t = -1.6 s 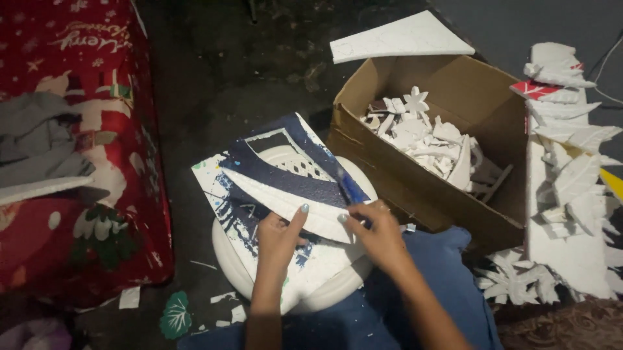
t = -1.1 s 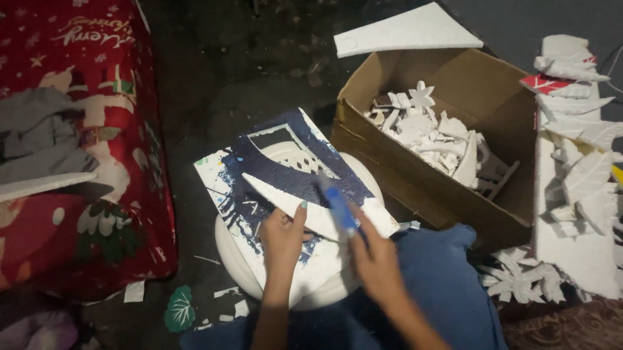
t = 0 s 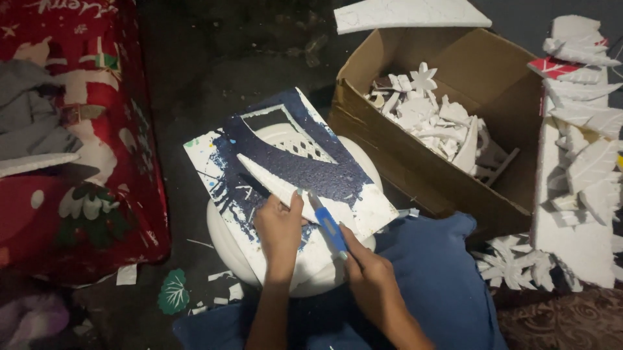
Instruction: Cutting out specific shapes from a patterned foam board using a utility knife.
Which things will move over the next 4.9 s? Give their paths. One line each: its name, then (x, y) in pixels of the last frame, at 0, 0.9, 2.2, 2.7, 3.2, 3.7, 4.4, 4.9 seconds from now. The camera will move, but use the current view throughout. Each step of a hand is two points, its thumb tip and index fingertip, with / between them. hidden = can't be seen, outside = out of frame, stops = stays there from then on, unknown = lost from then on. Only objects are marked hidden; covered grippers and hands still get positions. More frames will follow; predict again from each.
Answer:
blue utility knife: (330, 227) (318, 216) (317, 223) (316, 214) (346, 197) (352, 218) (318, 215) (335, 220)
left hand: (299, 197)/(295, 214) (295, 193)/(295, 210) (293, 192)/(293, 208) (296, 193)/(293, 210) (295, 190)/(294, 203) (287, 186)/(286, 202) (287, 189)/(290, 204) (286, 191)/(289, 206)
right hand: (348, 262)/(342, 228) (339, 257)/(325, 223) (345, 272)/(327, 234) (343, 256)/(326, 222) (361, 236)/(356, 196) (368, 242)/(363, 216) (331, 246)/(328, 214) (356, 255)/(349, 222)

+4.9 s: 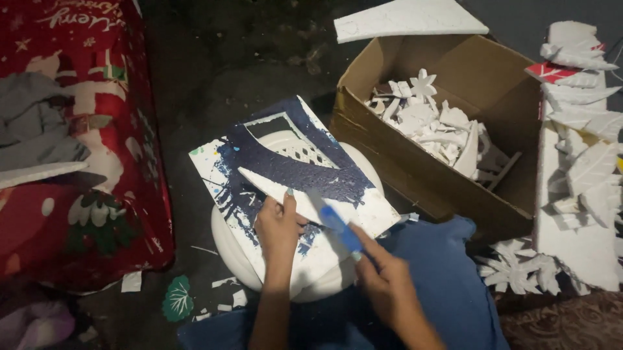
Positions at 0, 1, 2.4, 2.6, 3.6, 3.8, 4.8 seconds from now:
white foam leaf shape: (304, 205) (306, 202) (308, 203) (308, 204) (308, 202) (309, 201) (331, 212)
blue utility knife: (339, 227) (309, 219) (330, 218) (331, 220) (348, 209) (339, 219) (332, 225)
left hand: (290, 197)/(293, 212) (292, 196)/(295, 211) (292, 196)/(293, 209) (294, 197)/(296, 207) (293, 194)/(296, 207) (282, 192)/(294, 201) (294, 210)/(294, 195)
right hand: (360, 262)/(353, 228) (336, 270)/(318, 231) (346, 255)/(340, 221) (345, 248)/(340, 217) (359, 240)/(362, 206) (356, 255)/(350, 221) (350, 255)/(344, 221)

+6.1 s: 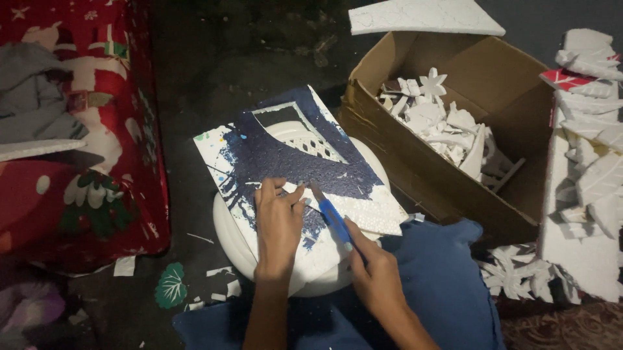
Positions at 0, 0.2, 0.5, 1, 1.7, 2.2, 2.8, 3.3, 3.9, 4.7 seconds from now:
white foam leaf shape: (339, 207) (340, 206) (341, 206) (340, 207) (340, 207) (337, 198) stops
blue utility knife: (334, 219) (332, 218) (345, 216) (321, 216) (321, 218) (356, 210) (351, 213) (328, 205) (337, 215) (314, 209)
right hand: (356, 257)/(348, 221) (353, 257)/(345, 220) (371, 262)/(355, 217) (349, 272)/(330, 228) (349, 274)/(325, 229) (374, 252)/(367, 213) (371, 250)/(362, 210) (347, 234)/(337, 204) (368, 252)/(352, 215) (338, 253)/(322, 220)

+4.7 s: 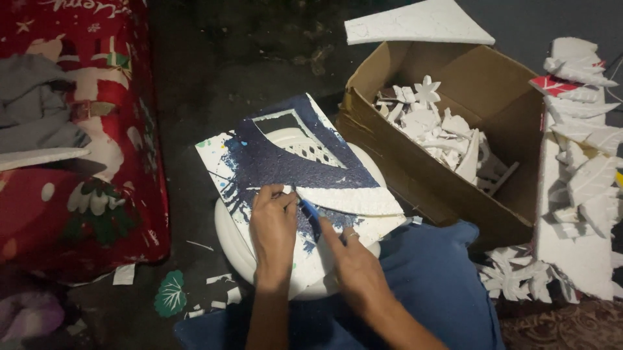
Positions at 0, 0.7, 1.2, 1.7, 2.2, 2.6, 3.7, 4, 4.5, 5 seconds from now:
blue utility knife: (311, 212) (312, 211) (333, 204) (348, 227) (325, 212) (316, 210) (310, 210) (303, 211) (303, 211) (325, 198)
left hand: (291, 203)/(294, 194) (291, 204)/(294, 194) (292, 204)/(293, 195) (293, 202)/(293, 194) (272, 198)/(276, 187) (279, 202)/(281, 191) stops
right hand: (335, 255)/(319, 223) (343, 271)/(319, 221) (355, 245)/(342, 204) (366, 247)/(352, 216) (338, 235)/(332, 206) (332, 236)/(325, 207) (333, 244)/(321, 208) (334, 249)/(317, 212) (331, 251)/(314, 218) (348, 236)/(338, 200)

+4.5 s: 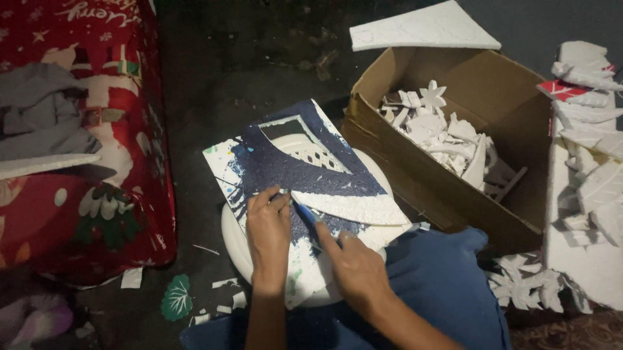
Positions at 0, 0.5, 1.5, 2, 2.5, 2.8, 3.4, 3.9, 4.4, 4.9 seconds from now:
white foam leaf shape: (343, 206) (343, 205) (339, 179) (342, 183) (334, 189) (323, 205) (333, 224) (331, 220) (313, 213) (307, 211)
blue utility knife: (309, 216) (331, 203) (322, 166) (325, 166) (350, 136) (335, 148) (384, 120) (365, 129) (350, 143) (329, 160)
left hand: (285, 207)/(288, 195) (286, 208)/(287, 197) (298, 196)/(300, 192) (301, 195)/(308, 188) (309, 191)/(306, 172) (309, 192)/(304, 178) (328, 206)/(324, 191) (324, 203)/(323, 189) (297, 191)/(292, 181) (289, 188)/(283, 179)
right hand: (336, 256)/(319, 223) (354, 241)/(344, 205) (346, 197)/(346, 180) (354, 190)/(349, 179) (331, 185)/(343, 175) (331, 183)/(338, 171) (358, 155)/(366, 152) (342, 170)/(358, 166) (328, 182)/(341, 177) (318, 200)/(326, 191)

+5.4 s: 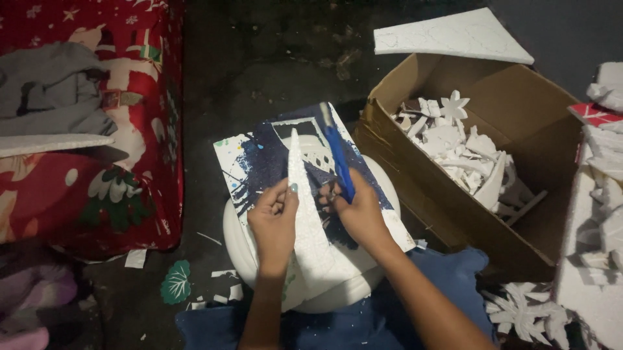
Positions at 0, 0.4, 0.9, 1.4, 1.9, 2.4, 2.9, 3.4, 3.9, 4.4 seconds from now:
white foam leaf shape: (307, 216) (321, 222) (324, 224) (306, 217) (306, 216) (309, 213) (262, 220) (237, 205) (234, 201) (223, 209)
blue utility knife: (338, 157) (358, 143) (350, 148) (340, 164) (328, 167) (338, 163) (367, 175) (432, 183) outside (583, 116)
navy-painted foam board with cutout: (310, 191) (310, 191) (310, 191) (310, 191) (310, 191) (310, 191) (309, 192) (326, 191) (544, 61) (528, 87)
left hand: (292, 191)/(288, 179) (313, 200)/(311, 189) (315, 201)/(311, 189) (290, 194)/(287, 183) (288, 194)/(283, 181) (291, 193)/(285, 183) (248, 194)/(252, 185) (213, 177)/(219, 168) (210, 183)/(216, 169) (197, 193)/(207, 175)
right hand: (329, 195)/(331, 189) (332, 182)/(342, 179) (340, 186)/(342, 176) (327, 206)/(328, 197) (322, 212)/(324, 202) (340, 193)/(343, 185) (367, 202)/(376, 182) (419, 217)/(428, 212) (608, 143)/outside (594, 162)/(608, 135)

